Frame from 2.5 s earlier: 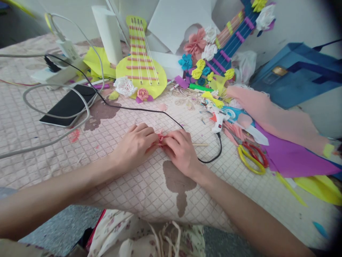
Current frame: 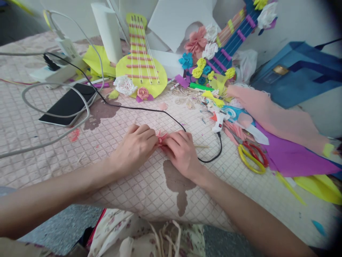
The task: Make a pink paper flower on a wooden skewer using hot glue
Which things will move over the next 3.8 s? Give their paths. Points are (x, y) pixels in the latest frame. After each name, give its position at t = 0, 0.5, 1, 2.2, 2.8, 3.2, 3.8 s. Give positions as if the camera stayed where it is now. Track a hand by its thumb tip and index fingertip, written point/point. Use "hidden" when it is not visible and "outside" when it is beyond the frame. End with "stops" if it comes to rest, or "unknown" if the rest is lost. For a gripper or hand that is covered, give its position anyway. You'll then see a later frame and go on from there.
small pink paper flower: (160, 139) (161, 141) (161, 140) (160, 139) (159, 135) (159, 133) (158, 132)
wooden skewer: (194, 146) (198, 148) (172, 146) (207, 143) stops
white hot glue gun: (219, 119) (219, 119) (219, 119) (218, 118) (203, 109) (189, 122) (189, 126)
left hand: (158, 145)/(154, 147) (156, 146)/(152, 147) (155, 145)/(152, 147) (156, 144)/(153, 145) (157, 141)/(153, 143) (158, 138)/(154, 143) (157, 137)/(154, 141)
right hand: (163, 146)/(164, 146) (166, 148)/(166, 148) (173, 147)/(173, 151) (215, 121)/(221, 128) (210, 127)/(209, 128) (196, 142)/(198, 142) (196, 144)/(194, 143)

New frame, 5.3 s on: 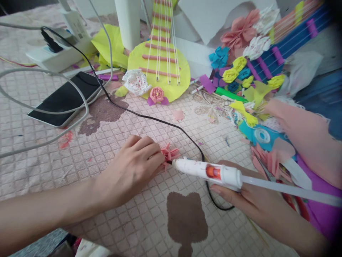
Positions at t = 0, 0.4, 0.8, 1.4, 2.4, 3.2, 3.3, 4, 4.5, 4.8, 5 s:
white hot glue gun: (209, 172) (209, 172) (211, 174) (210, 173) (230, 176) (255, 165) (269, 157) (258, 130) (261, 131) (263, 134) (264, 136)
left hand: (167, 164)/(160, 167) (167, 165)/(160, 167) (167, 163)/(160, 166) (165, 162)/(160, 165) (163, 160)/(159, 162) (162, 157)/(168, 145) (162, 158)/(168, 145) (163, 160)/(167, 145) (166, 157)/(168, 146) (167, 158)/(169, 145) (169, 159)/(169, 144)
right hand: (212, 187)/(213, 182) (212, 187)/(213, 183) (214, 187)/(215, 187) (213, 188)/(214, 184) (226, 191)/(225, 186) (239, 179)/(235, 176) (246, 170)/(245, 179) (240, 138)/(240, 136) (244, 139)/(243, 135) (259, 138)/(251, 133) unknown

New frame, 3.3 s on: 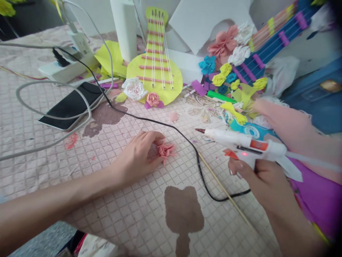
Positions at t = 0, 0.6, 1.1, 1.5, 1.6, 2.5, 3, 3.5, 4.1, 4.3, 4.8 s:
white hot glue gun: (246, 145) (241, 125) (242, 125) (242, 127) stops
left hand: (158, 155)/(164, 143) (160, 156)/(163, 143) (163, 154)/(164, 144) (163, 155)/(165, 143) (165, 155)/(165, 142) (159, 160)/(164, 143) (155, 151)/(164, 141) (161, 154)/(156, 150) stops
right hand: (234, 162)/(236, 171) (231, 135)/(231, 134) (234, 135)/(234, 132) (247, 134)/(240, 130) unknown

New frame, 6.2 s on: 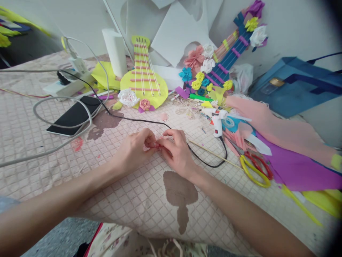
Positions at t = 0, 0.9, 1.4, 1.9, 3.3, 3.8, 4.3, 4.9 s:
left hand: (154, 146)/(152, 145) (153, 145)/(153, 143) (153, 145)/(153, 143) (151, 144)/(151, 140) (148, 143)/(155, 139) (151, 143)/(154, 137) (151, 142)/(155, 137) (151, 133)/(150, 131)
right hand: (163, 147)/(156, 145) (164, 150)/(156, 149) (164, 150)/(158, 149) (179, 143)/(173, 141) (175, 151)/(171, 151) (206, 148)/(203, 148) (249, 163)/(254, 160) unknown

